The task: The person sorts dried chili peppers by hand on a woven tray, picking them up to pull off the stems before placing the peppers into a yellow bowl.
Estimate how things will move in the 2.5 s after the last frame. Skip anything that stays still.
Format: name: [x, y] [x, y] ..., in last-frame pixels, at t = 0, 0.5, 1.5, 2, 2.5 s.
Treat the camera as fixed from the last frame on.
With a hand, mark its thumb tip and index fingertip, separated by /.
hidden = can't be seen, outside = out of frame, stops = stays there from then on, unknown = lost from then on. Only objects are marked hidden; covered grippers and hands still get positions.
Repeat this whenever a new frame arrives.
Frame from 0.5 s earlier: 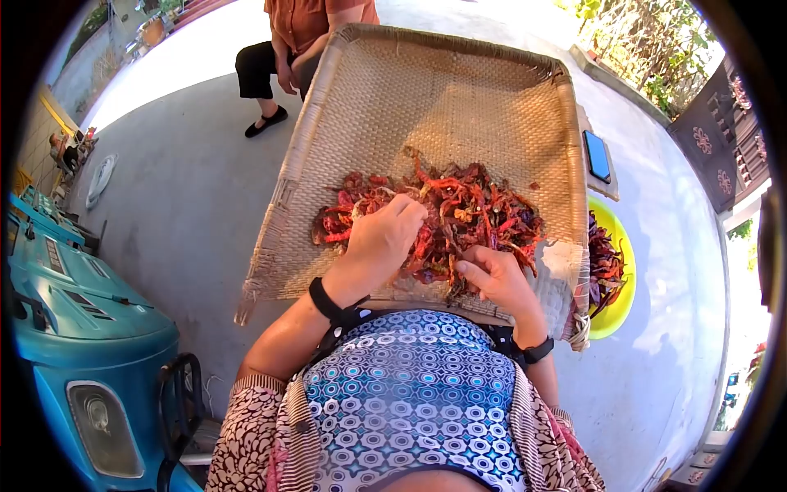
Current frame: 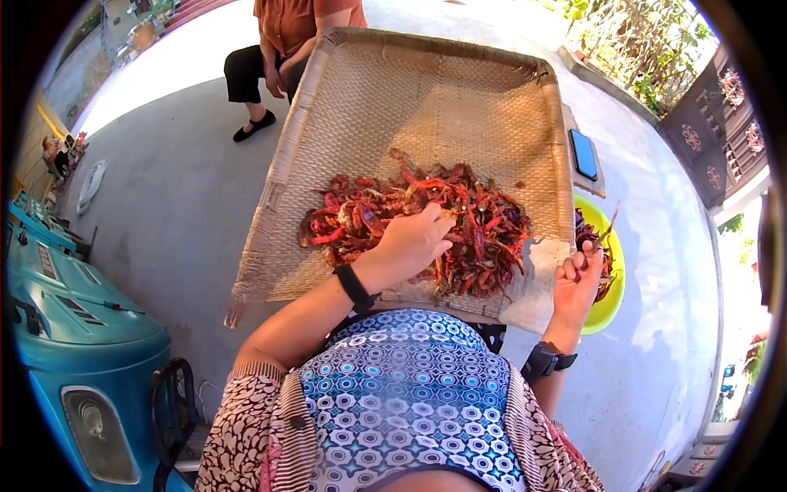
thin red dried chili pepper: hidden [476, 239] [603, 313] stops
short dark red dried chili pepper: hidden hidden hidden [480, 249] [540, 269]
left hand: [448, 245]/[448, 229] [432, 232]/[429, 227] [455, 253]/[452, 243] [430, 244]/[428, 237] [374, 225]/[379, 214]
right hand: [599, 250]/[582, 244] [472, 251]/[473, 238] [532, 244]/[522, 239] [479, 257]/[473, 262] [561, 246]/[550, 236]

